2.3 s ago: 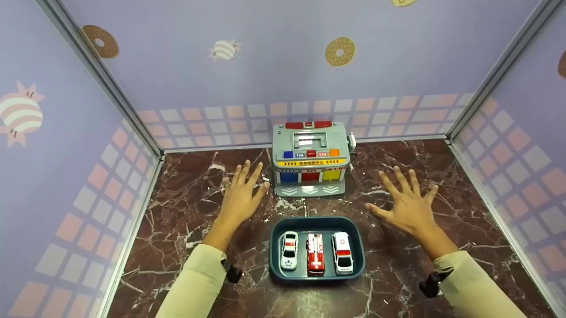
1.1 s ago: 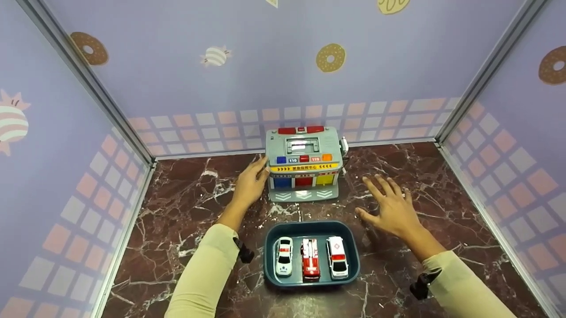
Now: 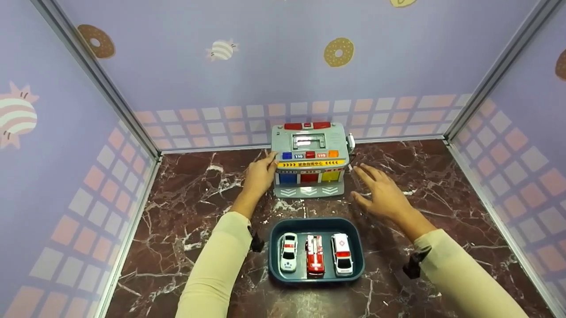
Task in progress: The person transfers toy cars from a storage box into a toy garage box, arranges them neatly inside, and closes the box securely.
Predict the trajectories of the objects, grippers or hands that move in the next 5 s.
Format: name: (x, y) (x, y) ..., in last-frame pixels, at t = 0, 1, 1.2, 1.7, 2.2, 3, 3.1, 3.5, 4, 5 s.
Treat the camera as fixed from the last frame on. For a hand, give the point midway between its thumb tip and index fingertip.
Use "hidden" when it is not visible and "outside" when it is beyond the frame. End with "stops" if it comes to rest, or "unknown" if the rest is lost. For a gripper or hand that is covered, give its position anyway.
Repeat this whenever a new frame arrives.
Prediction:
right hand: (350, 176) (334, 158) (333, 156) (335, 156) (335, 156) (333, 155) (334, 156) (333, 156) (334, 157) (334, 179)

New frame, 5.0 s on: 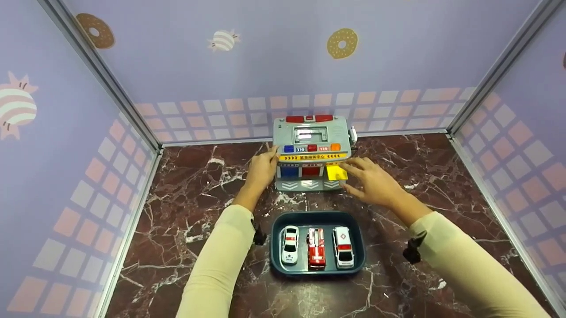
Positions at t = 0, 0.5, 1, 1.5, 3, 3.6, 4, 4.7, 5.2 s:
white toy ambulance: (342, 247) (342, 247) (342, 247) (343, 247) (340, 243) (340, 239) (342, 233) (349, 223) (356, 210)
right hand: (336, 172) (340, 202) (335, 235) (336, 247) (333, 244) (332, 240) (332, 233) (337, 223) (343, 211)

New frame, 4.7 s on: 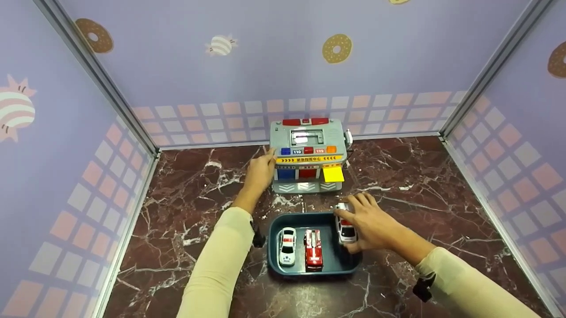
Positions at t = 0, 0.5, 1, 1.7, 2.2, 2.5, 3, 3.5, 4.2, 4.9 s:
white toy ambulance: (346, 223) (352, 211) (360, 197) (349, 196) (342, 196) (337, 196) (335, 194) (333, 193) stops
right hand: (334, 224) (340, 212) (349, 198) (339, 197) (333, 197) (329, 194) (327, 193) stops

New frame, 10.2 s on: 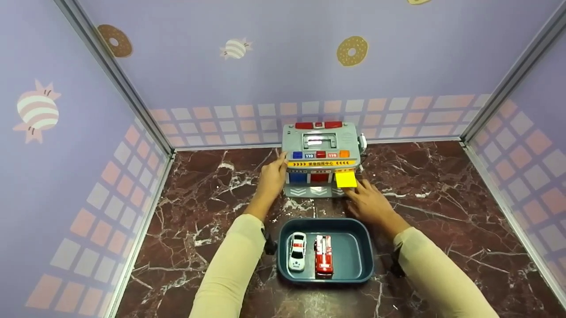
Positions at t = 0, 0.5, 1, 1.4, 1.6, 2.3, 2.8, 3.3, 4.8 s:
right hand: (342, 192) (350, 192) (356, 186) (352, 173) (348, 170) (341, 171) (338, 170) (337, 168) (335, 165)

